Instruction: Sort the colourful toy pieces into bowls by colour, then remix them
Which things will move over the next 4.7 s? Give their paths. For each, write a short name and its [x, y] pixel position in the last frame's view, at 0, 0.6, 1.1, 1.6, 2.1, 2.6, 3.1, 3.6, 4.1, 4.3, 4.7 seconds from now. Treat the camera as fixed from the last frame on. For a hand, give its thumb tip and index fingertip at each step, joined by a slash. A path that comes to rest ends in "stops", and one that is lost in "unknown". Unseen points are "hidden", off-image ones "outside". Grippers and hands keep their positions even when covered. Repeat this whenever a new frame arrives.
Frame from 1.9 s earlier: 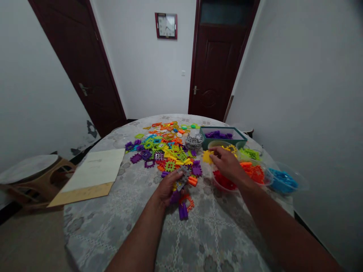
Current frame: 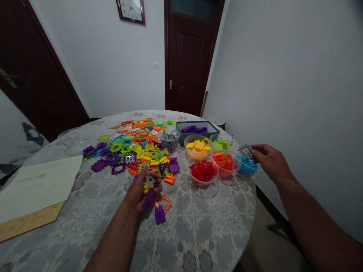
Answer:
grey gear piece: [245, 151] [228, 156] [197, 147] hidden hidden hidden hidden hidden hidden hidden hidden
grey toy piece: [150, 181] [152, 179] [155, 179] [156, 174] [157, 175] [177, 145] hidden hidden hidden hidden hidden
purple gear piece: [149, 199] [150, 198] [150, 197] [148, 198] [150, 199] [149, 198] [148, 193] [164, 173] [179, 155] [193, 129] hidden
left hand: [149, 166]/[154, 176] [152, 174]/[154, 175] [153, 177]/[153, 176] [152, 173]/[150, 172] [155, 173]/[154, 172] [151, 171]/[150, 173] [140, 166]/[146, 172] [140, 165]/[147, 172] [153, 181]/[151, 169] [153, 181]/[151, 168] [154, 182]/[154, 164]
right hand: [250, 151]/[249, 148] [234, 154]/[233, 152] [200, 143]/[199, 143] [170, 133]/[169, 131] [162, 168]/[160, 171] [180, 146]/[179, 145] [168, 151]/[165, 150] [152, 196]/[145, 194] [182, 152]/[181, 152] [197, 129]/[197, 124] [161, 189]/[150, 182]

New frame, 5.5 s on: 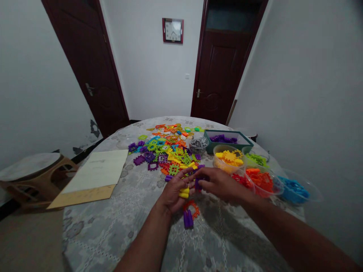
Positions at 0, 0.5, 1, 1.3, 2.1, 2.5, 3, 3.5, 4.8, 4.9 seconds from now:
yellow double-tube piece: [184, 193] [181, 188] [188, 192] [220, 157] hidden hidden hidden hidden hidden hidden
purple double-tube piece: [188, 219] [188, 219] [188, 219] [188, 219] [190, 218] [185, 215] [181, 198] [196, 180] hidden hidden
orange toothed ring: [192, 210] [192, 210] [192, 210] [192, 210] [193, 212] [193, 213] [199, 198] [253, 160] hidden hidden
left hand: [191, 184]/[190, 170] [176, 168]/[186, 170] [179, 168]/[190, 170] [178, 167]/[185, 169] [195, 230]/[197, 200] [190, 225]/[192, 210] [190, 205]/[186, 191] [201, 184]/[201, 173] [203, 195]/[203, 185] [203, 196]/[204, 188]
right hand: [200, 182]/[194, 180] [209, 157]/[206, 152] [188, 196]/[180, 187] [218, 162]/[214, 155] [198, 208]/[191, 203] [196, 207]/[193, 206] [202, 194]/[196, 191] [259, 164]/[253, 157] [236, 181]/[228, 175] [229, 184]/[221, 178]

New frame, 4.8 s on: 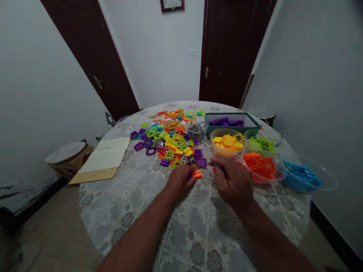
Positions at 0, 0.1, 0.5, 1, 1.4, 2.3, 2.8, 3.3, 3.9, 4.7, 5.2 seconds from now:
purple double-tube piece: hidden hidden [184, 173] hidden hidden [181, 166] [184, 167] [189, 176] [197, 178] hidden hidden
orange double-tube piece: [197, 174] [196, 174] [189, 173] hidden hidden [218, 161] hidden hidden hidden hidden hidden
left hand: [194, 179]/[196, 170] [195, 180]/[196, 173] [190, 177]/[192, 172] [188, 177]/[191, 174] [188, 174]/[190, 169] [182, 170]/[182, 154] [185, 168]/[183, 155] [189, 177]/[191, 159] [186, 168]/[187, 161] [168, 161]/[161, 152] [174, 160]/[169, 151]
right hand: [218, 167]/[210, 161] [212, 170]/[203, 164] [199, 182]/[186, 171] [192, 186]/[182, 176] [192, 179]/[182, 166] [228, 166]/[220, 156] [293, 167]/[277, 157] [202, 185]/[196, 169] [198, 184]/[194, 176] [186, 155]/[195, 146] [184, 154]/[188, 150]

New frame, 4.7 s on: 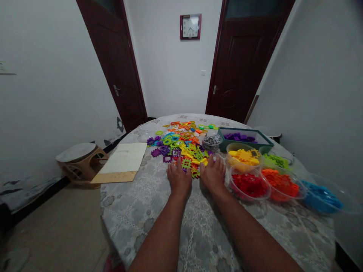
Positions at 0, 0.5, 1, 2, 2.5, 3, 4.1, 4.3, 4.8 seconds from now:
bunch of flat purple pieces: hidden hidden hidden hidden [203, 167] [198, 156] [203, 155] [207, 161] [203, 165]
left hand: [186, 169]/[179, 159] [192, 168]/[186, 159] [192, 162]/[185, 157] [197, 164]/[195, 162] [195, 161]/[195, 161] [186, 157]/[188, 155] [186, 158]/[190, 159] [185, 158]/[189, 158] [190, 160]/[194, 159]
right hand: [203, 164]/[212, 156] [201, 164]/[204, 159] [199, 163]/[199, 161] [205, 160]/[199, 162] [212, 155]/[202, 159] [203, 147]/[192, 151] [208, 145]/[200, 150] [211, 151]/[202, 154] [202, 161]/[203, 158]

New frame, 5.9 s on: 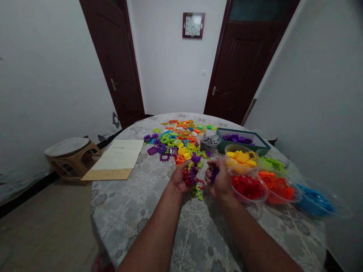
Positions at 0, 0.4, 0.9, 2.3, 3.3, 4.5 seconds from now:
handful of mixed toy pieces: [191, 172] [190, 170] [190, 169] [195, 176] hidden [198, 179]
bunch of flat purple pieces: [208, 173] [208, 179] [216, 188] [229, 153] hidden hidden

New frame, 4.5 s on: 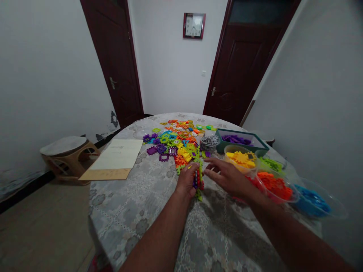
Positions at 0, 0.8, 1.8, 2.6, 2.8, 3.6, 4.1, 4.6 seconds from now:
lime green toy piece: [201, 168] [262, 152] hidden hidden hidden hidden hidden hidden
thin yellow toy piece: hidden [202, 167] [207, 168] [251, 155] hidden hidden hidden hidden
red toothed ring: hidden [200, 178] [201, 184] [198, 177] [198, 176] [204, 170] hidden hidden
left hand: [200, 163]/[198, 165] [203, 164]/[203, 163] [207, 171]/[210, 173] [197, 164]/[201, 167] [196, 163]/[200, 166] [194, 163]/[197, 166] [198, 166]/[204, 167] [206, 172]/[207, 173]
right hand: [207, 170]/[203, 162] [266, 154]/[264, 148] [209, 172]/[204, 165] [257, 156]/[252, 153] [243, 165]/[238, 160] [213, 174]/[210, 174] [251, 177]/[248, 171] [215, 181]/[204, 175]

